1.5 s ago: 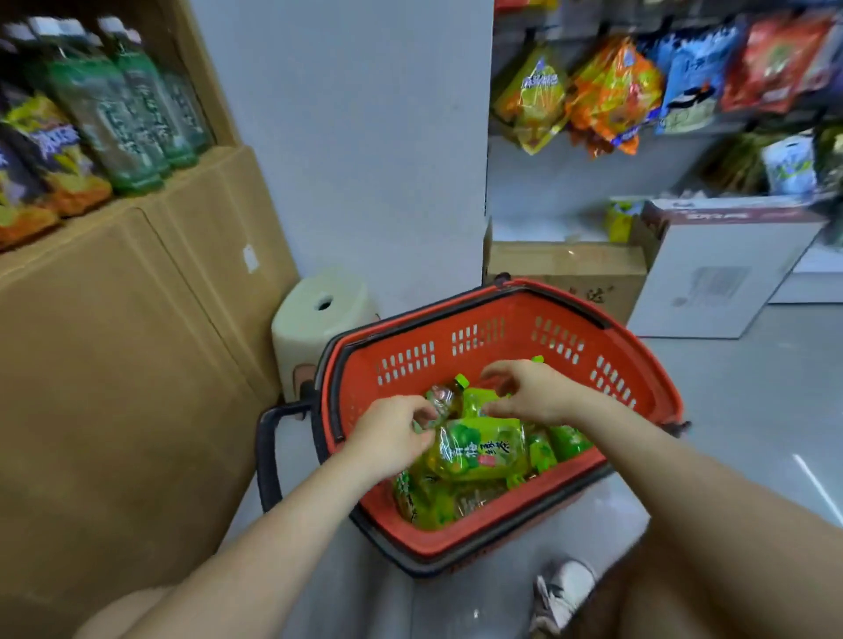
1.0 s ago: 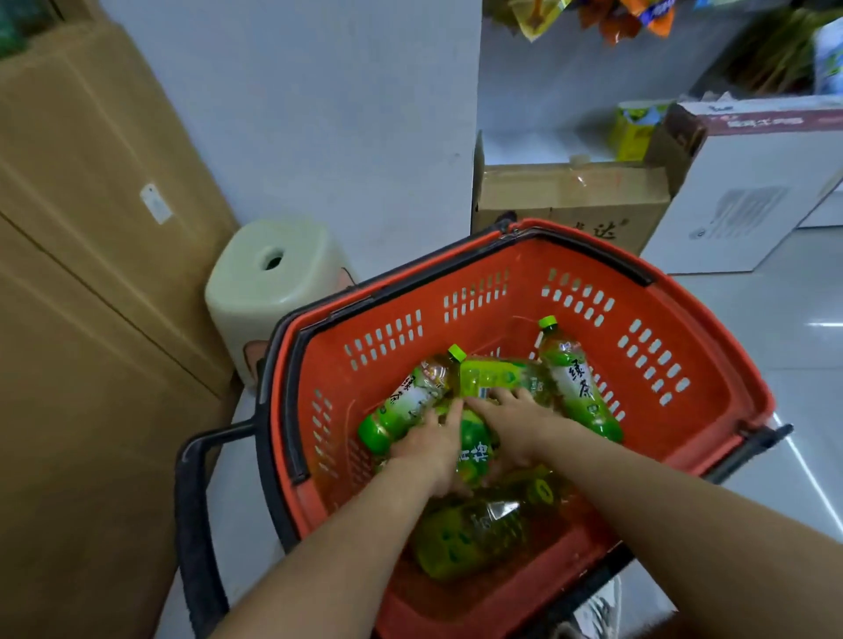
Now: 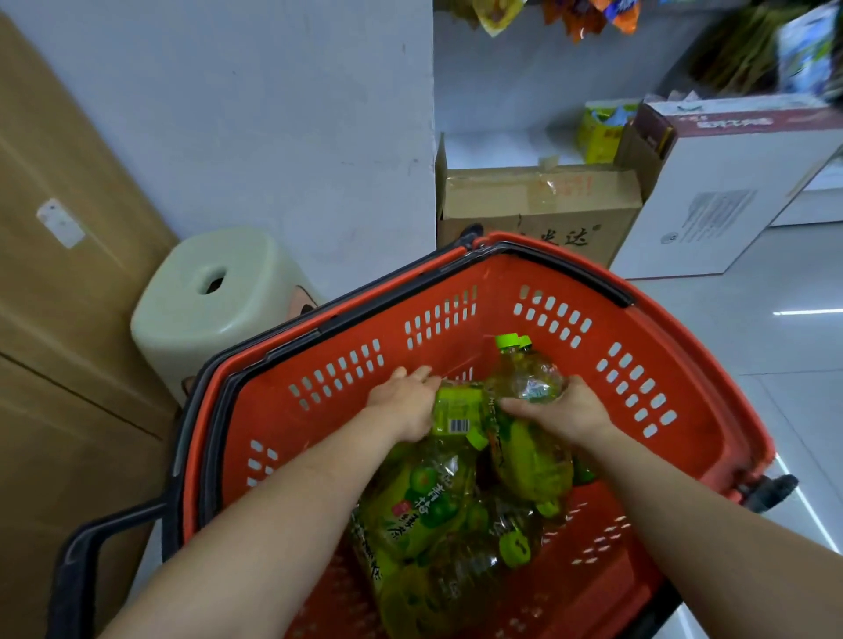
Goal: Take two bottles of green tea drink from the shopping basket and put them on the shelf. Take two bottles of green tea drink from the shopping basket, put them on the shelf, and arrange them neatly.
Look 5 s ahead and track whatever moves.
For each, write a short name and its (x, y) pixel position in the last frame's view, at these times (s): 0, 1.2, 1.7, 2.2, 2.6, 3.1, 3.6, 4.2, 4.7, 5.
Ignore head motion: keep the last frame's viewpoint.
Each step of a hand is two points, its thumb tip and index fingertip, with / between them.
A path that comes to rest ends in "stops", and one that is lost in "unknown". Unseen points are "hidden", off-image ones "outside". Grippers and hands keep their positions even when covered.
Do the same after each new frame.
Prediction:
slim green tea bottle: (544, 405) (544, 405) (544, 405) (544, 405) (544, 405) (544, 405) (544, 405) (556, 434) (556, 453) (531, 419)

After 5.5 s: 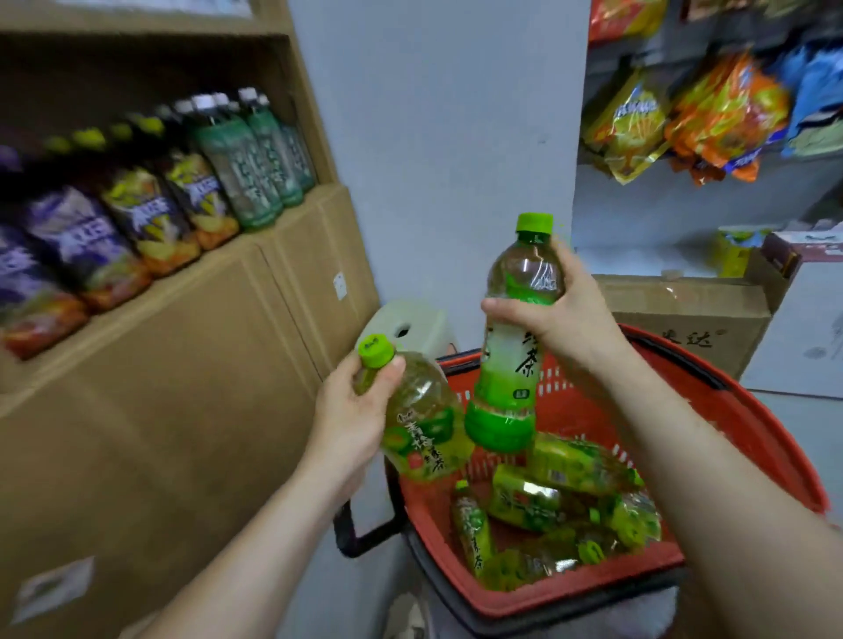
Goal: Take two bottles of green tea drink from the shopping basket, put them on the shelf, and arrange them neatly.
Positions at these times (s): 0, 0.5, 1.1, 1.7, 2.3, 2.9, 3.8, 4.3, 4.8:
large green plum tea bottle: (416, 415) outside outside outside outside outside hidden outside outside
slim green tea bottle: (516, 336) outside outside outside outside stops
left hand: (402, 355)/(408, 351) outside outside outside outside outside unknown
right hand: (486, 308)/(513, 256) outside outside outside outside outside unknown

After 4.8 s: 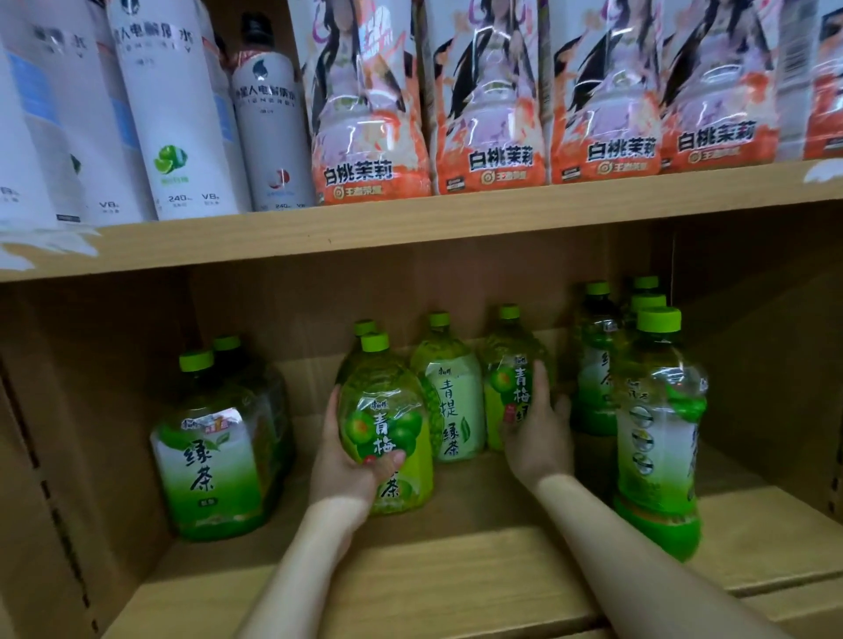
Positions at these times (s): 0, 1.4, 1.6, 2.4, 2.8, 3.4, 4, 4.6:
slim green tea bottle: (637, 323) (637, 323) (637, 323) (685, 414) (724, 415) (691, 373) (691, 362) (711, 371)
slim green tea bottle: (657, 435) (654, 440) (640, 433) (615, 434) (632, 425) (625, 375) (638, 366) (643, 375)
left hand: (407, 461)/(348, 386) (594, 459)/(579, 393) (687, 455)/(605, 389) (645, 500)/(568, 434) (655, 474)/(599, 434) (637, 417)/(597, 395) (642, 422)/(634, 391) (639, 439)/(641, 400)
right hand: (509, 422)/(542, 354) (612, 467)/(670, 398) (630, 501)/(628, 427) (681, 471)/(684, 415) (707, 455)/(747, 412) (682, 398)/(706, 378) (673, 430)/(698, 367) (704, 449)/(708, 391)

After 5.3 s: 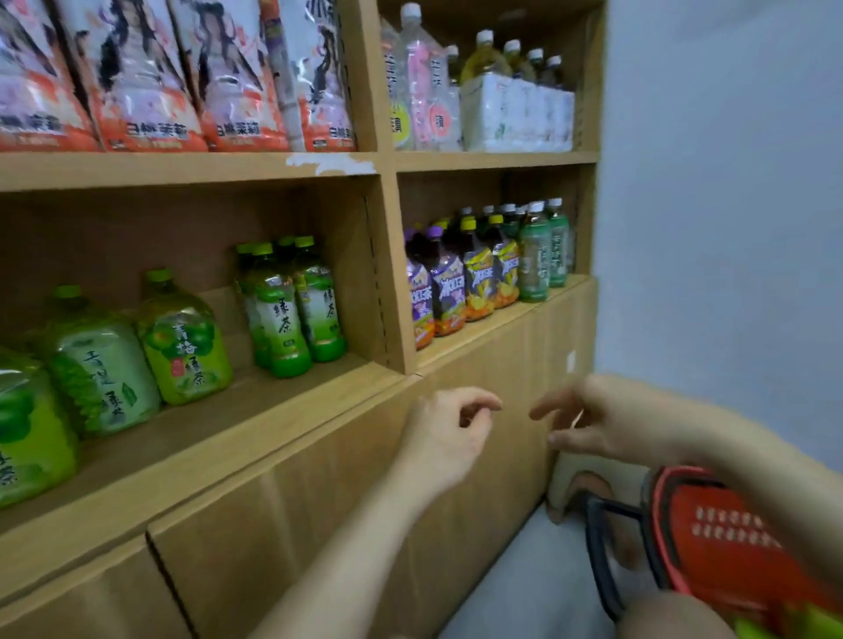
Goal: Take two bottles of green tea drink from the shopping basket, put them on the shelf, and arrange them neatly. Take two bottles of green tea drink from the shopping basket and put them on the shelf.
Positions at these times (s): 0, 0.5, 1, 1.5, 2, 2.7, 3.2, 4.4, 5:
large green plum tea bottle: hidden outside outside outside outside outside outside (423, 335) (372, 332)
large green plum tea bottle: hidden hidden outside outside outside outside outside (307, 350) (308, 348)
left hand: (488, 409)/(505, 409) (661, 541)/(688, 550) (837, 577)/outside outside outside outside outside (290, 274)/(275, 267) (335, 316)/(276, 285)
right hand: (542, 438)/(523, 419) outside outside outside outside outside outside (404, 319)/(434, 303) (352, 324)/(410, 311)

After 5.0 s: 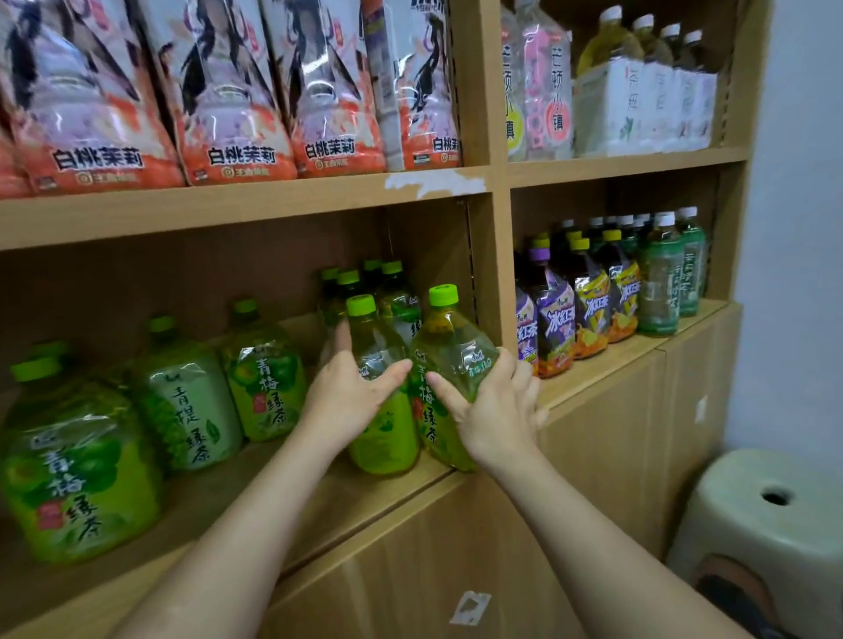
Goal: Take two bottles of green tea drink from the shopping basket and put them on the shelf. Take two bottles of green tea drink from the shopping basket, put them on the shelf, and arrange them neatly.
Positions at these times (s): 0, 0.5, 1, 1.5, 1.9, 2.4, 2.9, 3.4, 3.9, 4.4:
left hand: (410, 358)/(342, 316) (434, 394)/(416, 338) outside outside outside outside outside outside outside outside
right hand: (429, 370)/(497, 350) (562, 441)/(553, 419) outside outside outside outside outside outside outside unknown

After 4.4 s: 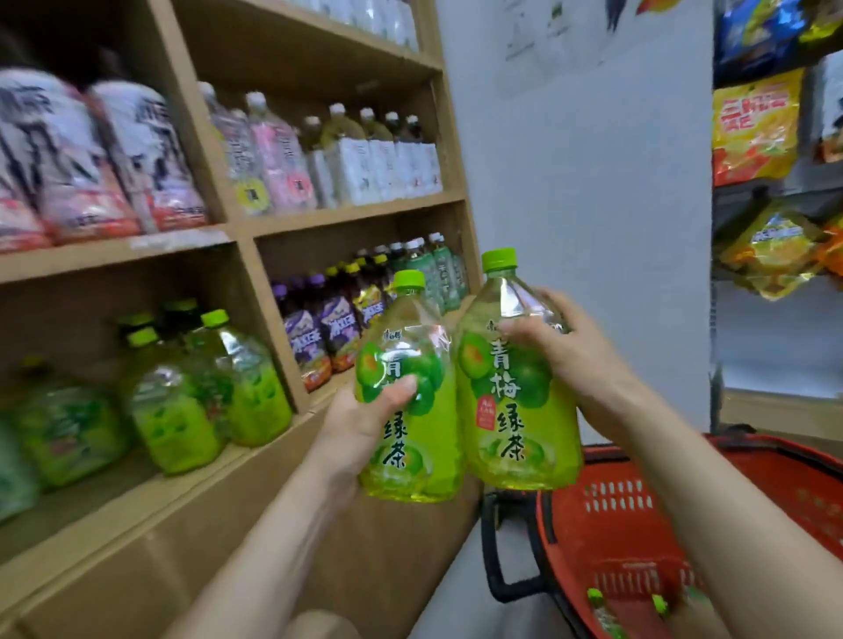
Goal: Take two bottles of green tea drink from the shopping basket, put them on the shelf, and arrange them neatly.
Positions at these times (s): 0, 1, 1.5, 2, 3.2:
large green plum tea bottle: (516, 382) outside outside outside outside
large green plum tea bottle: (408, 398) outside outside outside outside
left hand: (424, 384)/(415, 374) outside outside outside outside
right hand: (500, 330)/(503, 294) outside outside outside outside

